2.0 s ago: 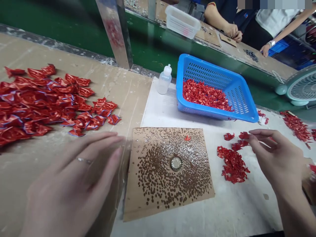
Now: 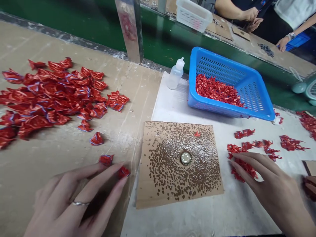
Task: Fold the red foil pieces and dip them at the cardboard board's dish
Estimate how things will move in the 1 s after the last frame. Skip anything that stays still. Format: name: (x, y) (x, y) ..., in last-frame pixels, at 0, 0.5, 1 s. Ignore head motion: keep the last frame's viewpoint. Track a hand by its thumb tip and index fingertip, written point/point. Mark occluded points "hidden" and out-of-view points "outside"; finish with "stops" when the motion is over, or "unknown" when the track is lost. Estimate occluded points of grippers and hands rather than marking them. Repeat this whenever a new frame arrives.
red foil piece with blue stripe: (123, 172) (128, 175) (137, 172)
left hand: (117, 183)/(123, 165) (123, 181)/(129, 168) (133, 188)/(139, 173)
right hand: (237, 162)/(231, 158) (234, 160)/(228, 155) (204, 159)/(202, 156)

